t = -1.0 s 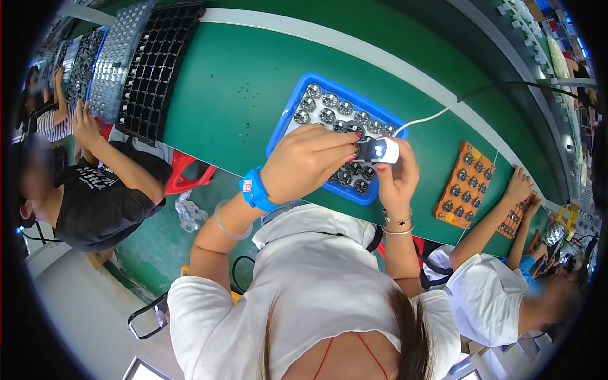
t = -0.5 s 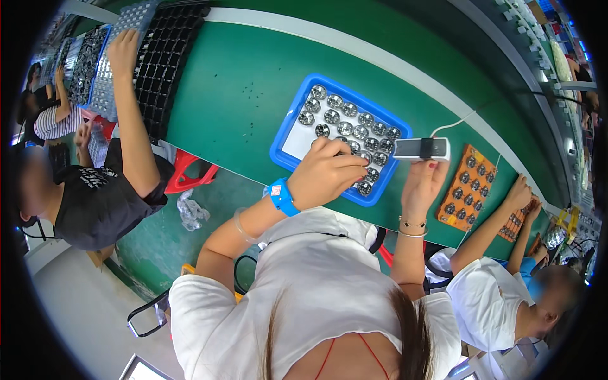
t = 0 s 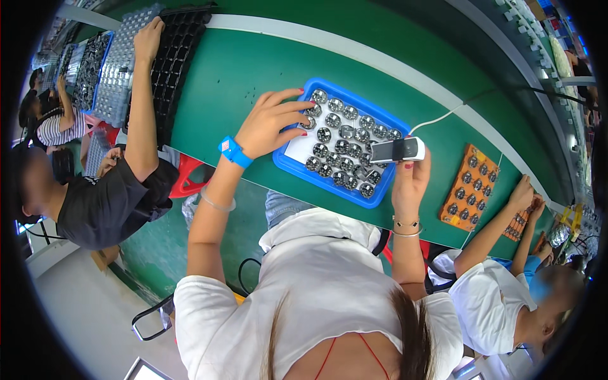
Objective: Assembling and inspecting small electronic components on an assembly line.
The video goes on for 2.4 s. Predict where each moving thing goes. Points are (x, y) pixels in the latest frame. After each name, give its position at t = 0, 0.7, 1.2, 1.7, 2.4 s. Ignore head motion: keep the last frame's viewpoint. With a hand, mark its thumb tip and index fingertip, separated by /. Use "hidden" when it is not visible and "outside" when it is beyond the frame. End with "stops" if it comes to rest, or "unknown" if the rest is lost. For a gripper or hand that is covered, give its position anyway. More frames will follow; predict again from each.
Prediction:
white and black corded tester: (398, 150) (365, 148) (379, 147) (412, 142) (361, 130)
small round metal component: (308, 123) (347, 147) (353, 151) (361, 151) hidden
left hand: (302, 133)/(305, 122) (338, 155)/(341, 145) (346, 157)/(346, 142) (353, 161)/(354, 148) (333, 125)/(333, 119)
right hand: (403, 161)/(409, 139) (368, 154)/(370, 136) (381, 157)/(390, 134) (417, 152)/(422, 130) (367, 139)/(370, 116)

